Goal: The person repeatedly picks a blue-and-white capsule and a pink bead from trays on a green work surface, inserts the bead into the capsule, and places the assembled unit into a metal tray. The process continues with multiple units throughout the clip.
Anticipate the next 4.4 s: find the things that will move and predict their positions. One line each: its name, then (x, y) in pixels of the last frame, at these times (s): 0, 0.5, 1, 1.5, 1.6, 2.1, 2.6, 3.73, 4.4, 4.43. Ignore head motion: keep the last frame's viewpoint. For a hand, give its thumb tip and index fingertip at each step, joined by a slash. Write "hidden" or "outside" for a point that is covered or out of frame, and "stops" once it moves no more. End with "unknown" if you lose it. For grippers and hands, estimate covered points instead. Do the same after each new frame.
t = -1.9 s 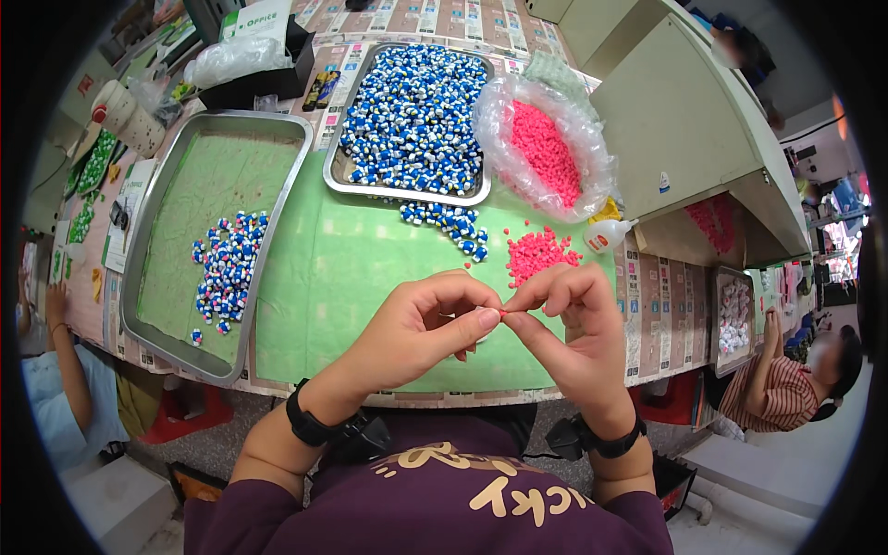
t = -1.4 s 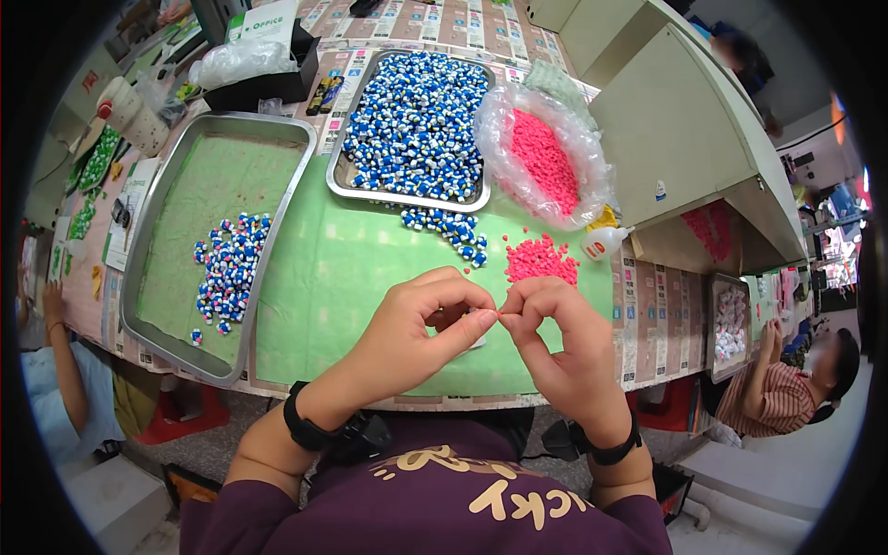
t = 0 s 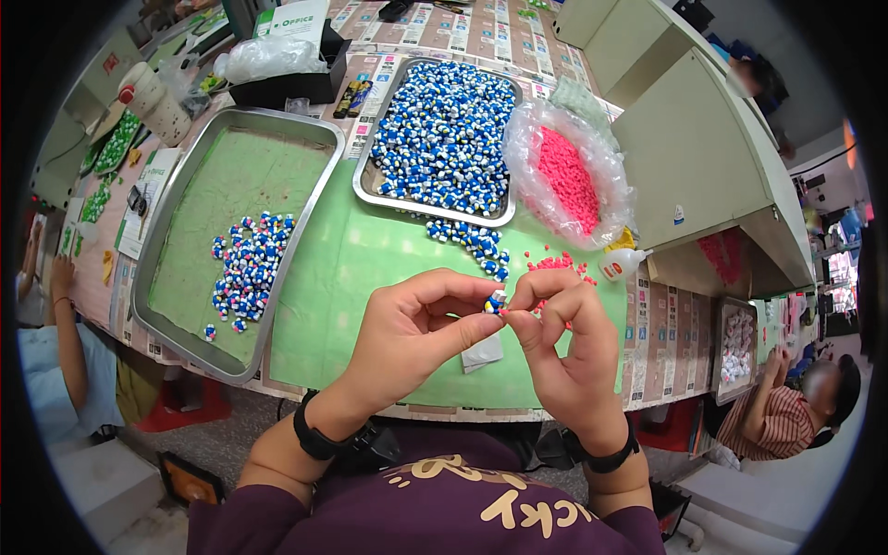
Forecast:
blue-and-white capsule: (495, 301) (489, 314) (357, 251) hidden hidden hidden hidden hidden hidden hidden
blue-and-white capsule: (499, 273) (499, 273) (499, 273) (500, 274) (501, 272) (470, 286) (433, 279) hidden (420, 277) (421, 277)
left hand: (491, 321)/(498, 287) (480, 331)/(493, 297) (359, 267)/(359, 241) (241, 263)/(233, 249) (244, 265)/(233, 250) (463, 290)/(469, 267) (422, 273)/(437, 267) (501, 327)/(500, 315) (423, 288)/(432, 267) (424, 288)/(433, 267)
right hand: (509, 319)/(540, 327) (496, 327)/(524, 325) (542, 289)/(573, 286) (508, 280)/(509, 270) (509, 281)/(510, 270) (474, 295)/(489, 274) (495, 286)/(499, 278) (517, 328)/(544, 327) (509, 345)/(498, 340) (509, 345)/(498, 339)

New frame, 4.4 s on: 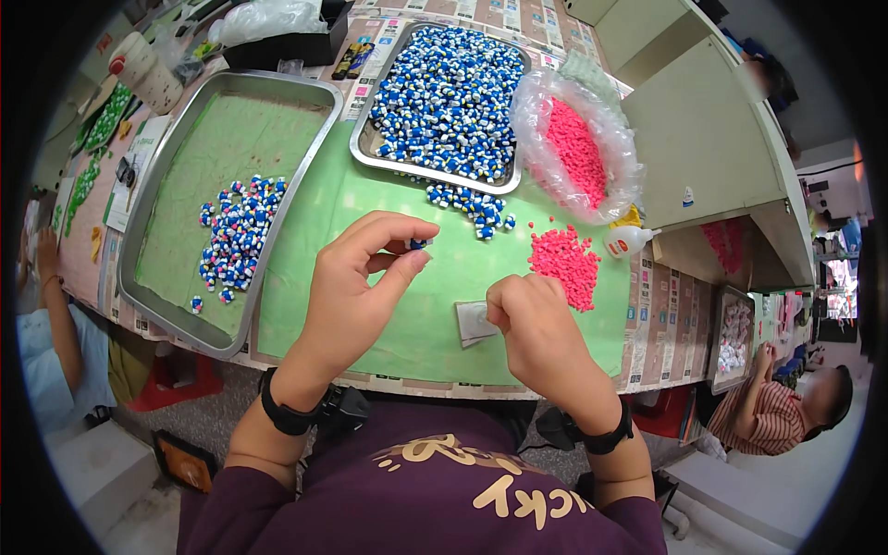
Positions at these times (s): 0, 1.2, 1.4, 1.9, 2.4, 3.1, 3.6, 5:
blue-and-white capsule: (419, 243) (470, 258) (493, 265) (504, 272) (356, 222) hidden hidden hidden
small pink bead: hidden (500, 311) (511, 293) (508, 279) hidden hidden hidden hidden
blue-and-white capsule: (484, 232) (484, 232) (484, 232) (484, 232) (484, 232) (484, 232) (460, 256) hidden
left hand: (422, 255)/(433, 232) (468, 277)/(462, 246) (490, 287)/(483, 251) (498, 297)/(495, 268) (361, 239)/(346, 227) (462, 267)/(468, 247) (458, 267)/(469, 254) (503, 324)/(507, 319)
right hand: (510, 319)/(499, 312) (514, 311)/(524, 307) (523, 289)/(556, 291) (514, 281)/(546, 287) (532, 242)/(542, 226) (543, 252)/(527, 241) (538, 278)/(540, 271) (531, 332)/(545, 334)

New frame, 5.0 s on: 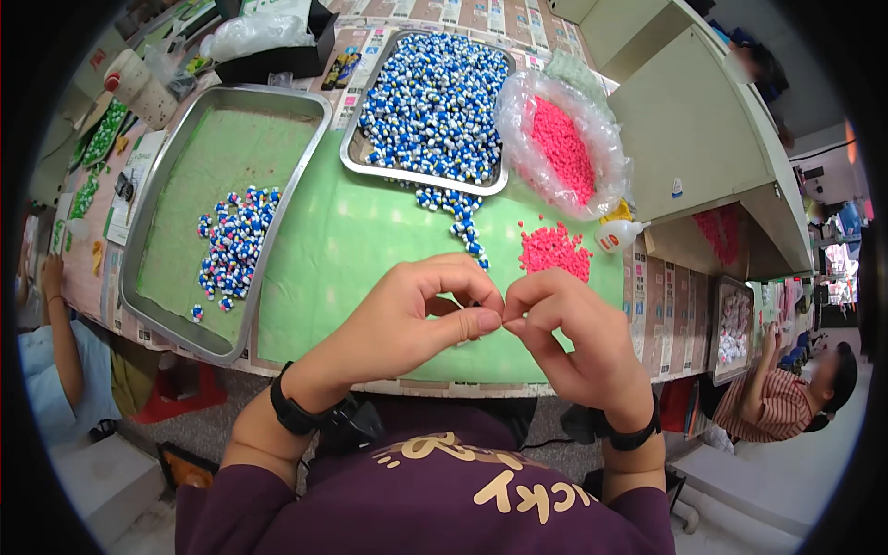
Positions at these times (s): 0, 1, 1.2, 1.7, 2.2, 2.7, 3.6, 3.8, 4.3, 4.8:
blue-and-white capsule: hidden (438, 254) (476, 248) (488, 256) (348, 226) hidden hidden hidden hidden hidden
small pink bead: (502, 323) (485, 304) (495, 272) (493, 266) hidden hidden hidden hidden hidden hidden
blue-and-white capsule: (483, 262) (483, 262) (483, 262) (483, 262) (483, 262) (484, 264) (585, 346) (581, 346) (566, 334) (519, 304)
left hand: (492, 320)/(497, 314) (439, 269)/(445, 236) (466, 272)/(468, 235) (480, 288)/(478, 255) (348, 241)/(342, 225) (250, 222)/(237, 194) (414, 236)/(419, 227) (417, 244)/(422, 236) (465, 298)/(470, 289) (503, 305)/(502, 289)
right hand: (520, 326)/(532, 327) (499, 305)/(524, 309) (502, 274)/(545, 292) (494, 272)/(533, 289) (517, 261)/(537, 252) (486, 274)/(496, 256) (577, 311)/(585, 296) (582, 357)/(589, 340) (570, 339)/(573, 325) (515, 310)/(511, 281)

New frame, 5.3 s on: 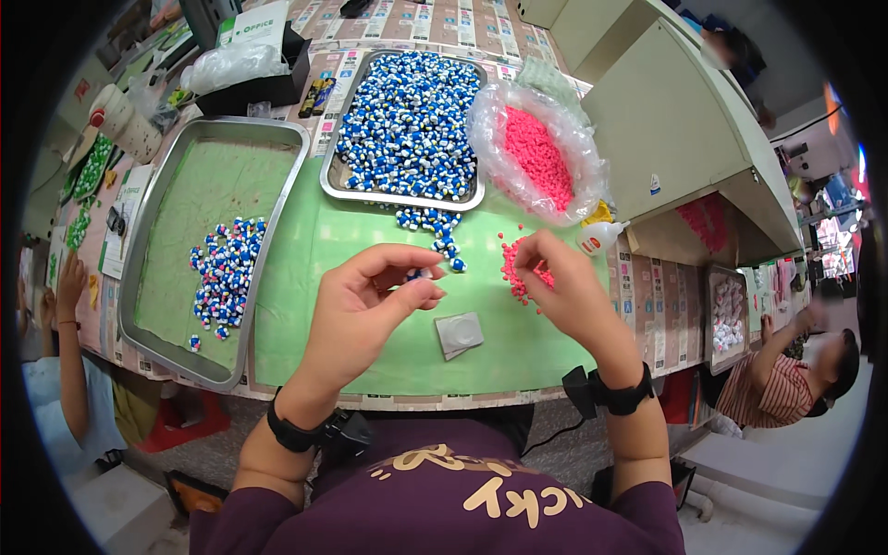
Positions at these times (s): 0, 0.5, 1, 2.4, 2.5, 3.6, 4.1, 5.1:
blue-and-white capsule: (415, 275) hidden hidden (382, 263) (383, 263) (460, 272) (463, 289) hidden
small pink bead: hidden hidden (476, 315) hidden hidden (474, 284) (465, 298) hidden
blue-and-white capsule: (457, 264) (457, 264) (457, 264) (457, 264) (457, 264) (457, 264) (457, 264) (439, 279)
left hand: (428, 285)/(434, 257) (421, 297)/(433, 288) (465, 315)/(472, 316) (389, 274)/(395, 244) (390, 274)/(396, 243) (458, 296)/(447, 260) (460, 311)/(452, 292) (438, 291)/(450, 265)
right hand: (523, 274)/(524, 261) (508, 277)/(506, 273) (487, 320)/(504, 311) (480, 320)/(474, 315) (480, 320)/(474, 316) (485, 283)/(528, 282) (472, 293)/(518, 283) (494, 265)/(496, 258)

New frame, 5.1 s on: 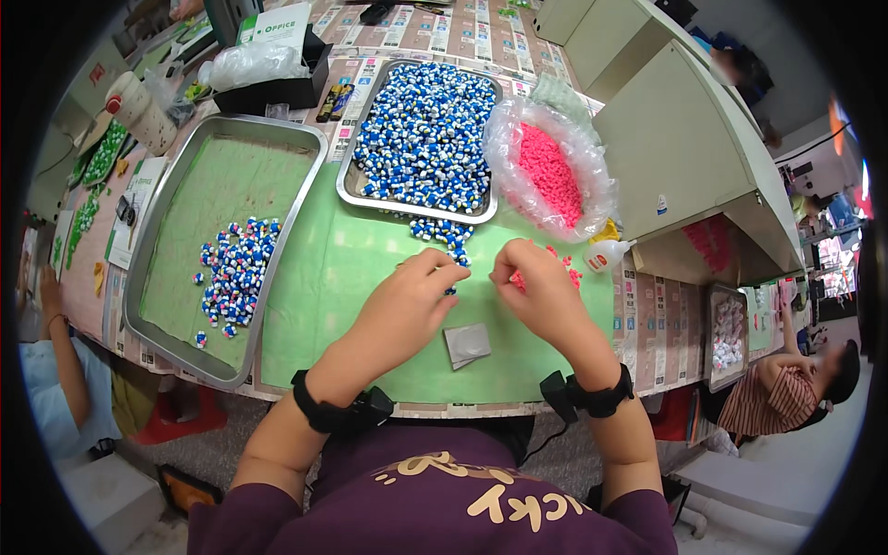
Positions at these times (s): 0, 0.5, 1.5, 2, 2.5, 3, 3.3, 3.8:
blue-and-white capsule: (451, 289) (422, 283) hidden hidden hidden (401, 256) (415, 267) (476, 289)
left hand: (449, 300)/(462, 276) (423, 292)/(427, 278) (473, 293)/(493, 296) (484, 295)/(491, 293) (494, 308)/(493, 295) (404, 268)/(408, 236) (419, 280)/(421, 253) (472, 308)/(468, 278)
right hand: (506, 278)/(508, 271) (521, 278)/(522, 280) (498, 309)/(519, 314) (499, 303)/(523, 307) (511, 304)/(549, 303) (505, 336)/(492, 335) (499, 335)/(486, 332) (496, 298)/(525, 301)

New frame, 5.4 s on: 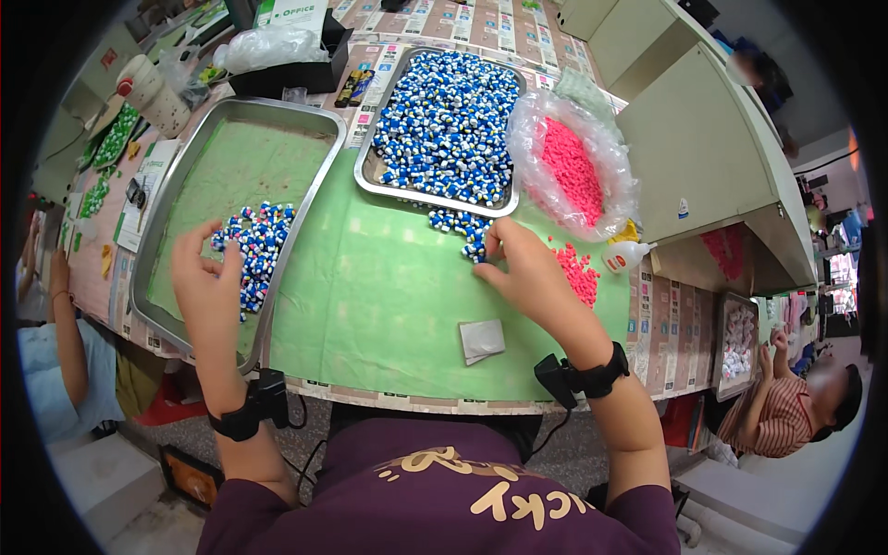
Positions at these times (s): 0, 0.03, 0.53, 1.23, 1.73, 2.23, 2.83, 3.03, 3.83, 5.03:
blue-and-white capsule: (480, 257) (480, 257) (492, 280) (457, 293) hidden hidden (441, 279) (448, 285) (489, 295) (495, 299)
small pink bead: hidden hidden hidden hidden hidden (520, 328) (503, 332) (498, 334) (512, 302) (501, 307)
left hand: (229, 241)/(218, 227) (237, 239)/(225, 223) (492, 285)/(503, 277) (458, 301)/(467, 290) (480, 325)/(480, 328) (504, 329)/(506, 324) (441, 293)/(450, 269) (448, 300)/(457, 273) (487, 319)/(483, 282) (485, 320)/(488, 304)
right hand: (485, 265)/(496, 247) (483, 267)/(496, 248) (504, 293)/(521, 283) (548, 317)/(551, 315) (511, 341)/(525, 343) (524, 330)/(556, 330) (511, 326)/(512, 321) (514, 326)/(519, 321) (523, 303)/(561, 317) (504, 310)/(538, 319)

